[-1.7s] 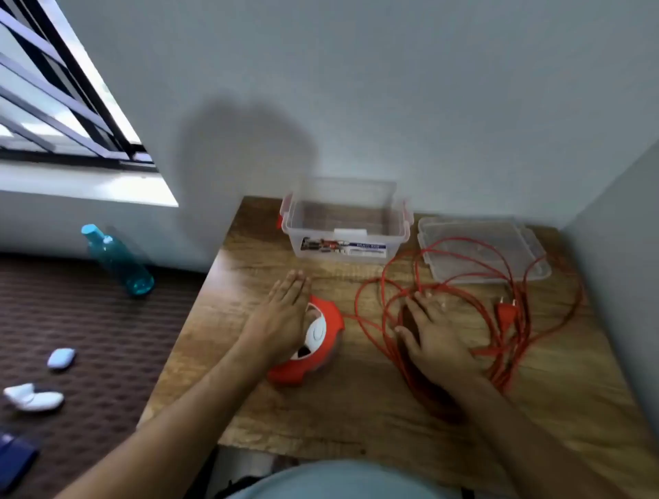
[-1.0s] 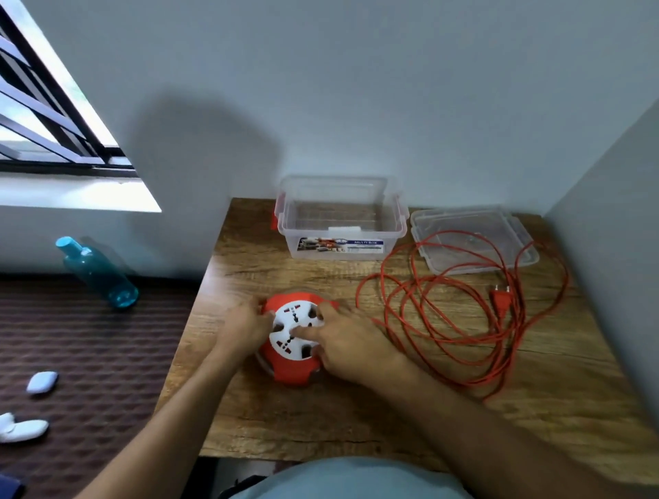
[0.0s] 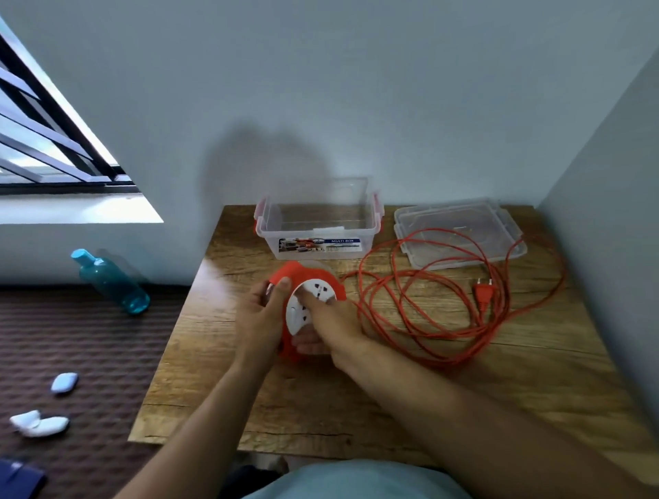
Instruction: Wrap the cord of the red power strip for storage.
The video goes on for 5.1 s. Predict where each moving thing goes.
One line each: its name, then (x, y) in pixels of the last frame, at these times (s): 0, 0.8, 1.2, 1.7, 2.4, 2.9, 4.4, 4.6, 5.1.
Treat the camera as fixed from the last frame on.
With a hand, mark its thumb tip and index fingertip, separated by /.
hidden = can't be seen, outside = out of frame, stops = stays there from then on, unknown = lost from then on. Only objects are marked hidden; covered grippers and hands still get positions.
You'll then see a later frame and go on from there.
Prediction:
round red and white power strip reel with cord: (306, 309) (297, 309) (303, 301) (299, 304) (303, 293) (306, 310) (311, 289) (320, 281) (332, 272)
left hand: (286, 277)/(293, 275) (286, 261)/(292, 267) (288, 263)/(294, 263) (292, 258)/(299, 263) (284, 260)/(291, 262) (302, 261)/(309, 264) (303, 255)/(308, 250) (315, 252)/(317, 243) (328, 228)/(335, 235)
right hand: (293, 287)/(310, 304) (310, 332)/(284, 300) (307, 288)/(311, 299) (327, 327)/(290, 312) (327, 298)/(330, 266) (332, 318)/(297, 316) (303, 294)/(327, 261) (328, 261)/(320, 286) (349, 294)/(314, 272)

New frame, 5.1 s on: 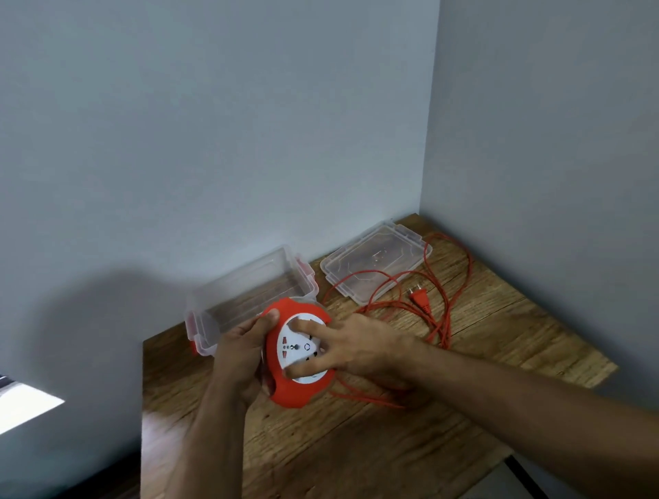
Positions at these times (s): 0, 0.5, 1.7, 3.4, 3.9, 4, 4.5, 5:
round red and white power strip reel with cord: (299, 351) (297, 331) (290, 354) (293, 348) (301, 370) (298, 366) (305, 342) (295, 351)
left hand: (276, 313)/(284, 314) (279, 305)/(280, 300) (266, 322)/(273, 320) (266, 324)/(268, 322) (277, 327)/(282, 325) (275, 325)/(278, 321) (290, 325)/(289, 311) (263, 324)/(269, 319)
right hand: (325, 363)/(283, 361) (284, 324)/(313, 314) (303, 372)/(272, 336) (316, 347)/(315, 313) unknown

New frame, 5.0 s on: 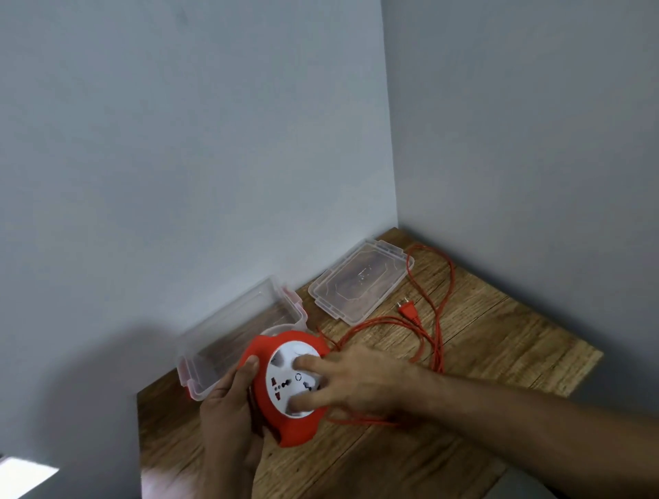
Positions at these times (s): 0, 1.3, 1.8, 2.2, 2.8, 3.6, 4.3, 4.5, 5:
round red and white power strip reel with cord: (288, 384) (274, 304) (284, 304) (287, 309) (286, 345) (282, 353) (281, 353) (282, 361) (276, 371)
left hand: (253, 361)/(259, 354) (250, 274)/(254, 276) (254, 273)/(259, 270) (262, 284)/(264, 281) (250, 318)/(262, 317) (251, 336)/(256, 330) (236, 339)/(252, 330) (237, 346)/(249, 336) (235, 351)/(245, 348)
right hand: (323, 405)/(291, 396) (302, 320)/(265, 311) (313, 297)/(282, 316) (278, 312)/(296, 278) (316, 349)/(282, 356) (283, 371)/(266, 329) (330, 328)/(314, 307) (334, 324)/(324, 315) (331, 305)/(317, 309)

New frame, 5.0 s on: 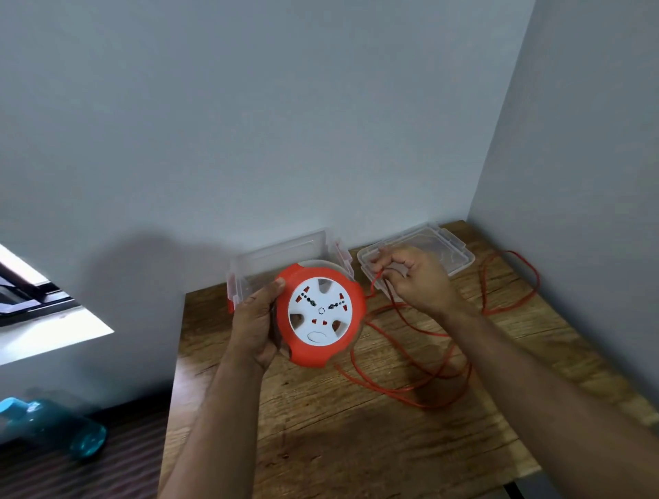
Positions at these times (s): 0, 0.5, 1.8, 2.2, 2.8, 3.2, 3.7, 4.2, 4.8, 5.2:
round red and white power strip reel with cord: (318, 313) (315, 301) (329, 306) (322, 297) (326, 313) (339, 303) (326, 306) (334, 303) (327, 305) (328, 320)
left hand: (286, 282)/(297, 282) (290, 274)/(291, 274) (311, 282)/(312, 273) (298, 272)/(286, 264) (307, 276)/(311, 278) (333, 276)/(331, 271) (307, 272)/(315, 273) (326, 273)/(329, 271) (310, 272)/(311, 272) (320, 281)/(321, 280)
right hand: (384, 272)/(372, 270) (334, 316)/(324, 292) (318, 313)/(338, 277) (352, 289)/(351, 273) (348, 321)/(319, 319) (336, 287)/(343, 299) (360, 314)/(322, 312) (331, 314)/(341, 273) (348, 322)/(324, 303) (355, 323)/(323, 331)

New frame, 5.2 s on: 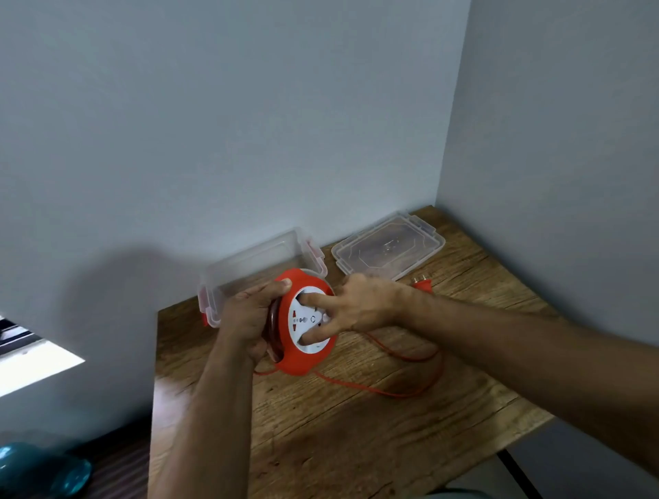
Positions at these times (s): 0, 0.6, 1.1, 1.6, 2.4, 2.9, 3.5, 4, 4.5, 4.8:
round red and white power strip reel with cord: (304, 321) (297, 301) (297, 308) (296, 316) (264, 301) (279, 297) (292, 294) (295, 316) (296, 298) (293, 298)
left hand: (291, 282)/(293, 281) (273, 265)/(277, 268) (262, 277)/(270, 274) (260, 286)/(272, 283) (224, 276)/(235, 272) (252, 264)/(255, 265) (268, 273)/(268, 261) (272, 281)/(277, 280) (278, 271)/(279, 266) (270, 268)/(272, 264)
right hand: (332, 320)/(300, 332) (306, 308)/(296, 264) (349, 283)/(340, 263) (341, 289)/(335, 284) (356, 264)/(354, 260) (294, 311)/(268, 281) (297, 286)/(288, 294) (325, 326)/(287, 318) (291, 306)/(300, 265) (297, 291)/(305, 277)

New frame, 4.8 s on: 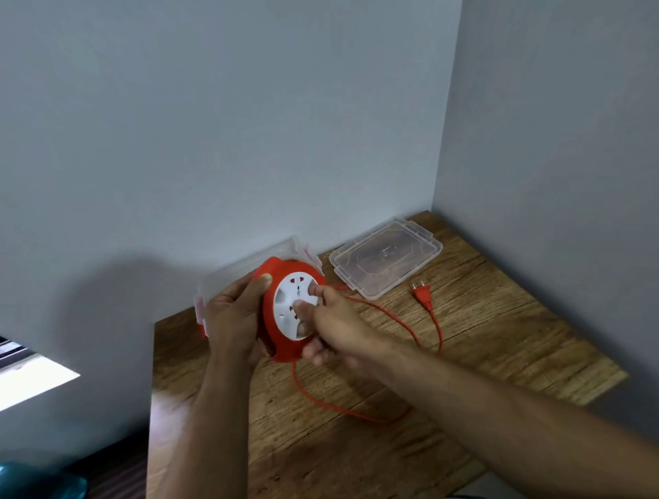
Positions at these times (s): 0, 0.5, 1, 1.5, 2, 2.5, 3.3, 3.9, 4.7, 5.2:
round red and white power strip reel with cord: (291, 309) (298, 323) (259, 301) (285, 307) (287, 303) (298, 316) (289, 313) (285, 314) (287, 313) (296, 305)
left hand: (267, 279)/(270, 275) (258, 296)/(274, 292) (219, 283)/(227, 278) (256, 279)/(258, 274) (253, 279)/(253, 272) (272, 284)/(277, 284) (259, 280)/(262, 280) (260, 278)/(266, 276) (255, 280)/(260, 279) (268, 274)/(271, 270)
right hand: (295, 301)/(304, 286) (350, 306)/(329, 307) (350, 314)/(349, 310) (290, 323)/(267, 288) (306, 295)/(306, 301) (319, 328)/(284, 322) (318, 326)/(287, 310) (301, 317)/(272, 308) (318, 322)/(281, 314) (293, 321)/(285, 279)

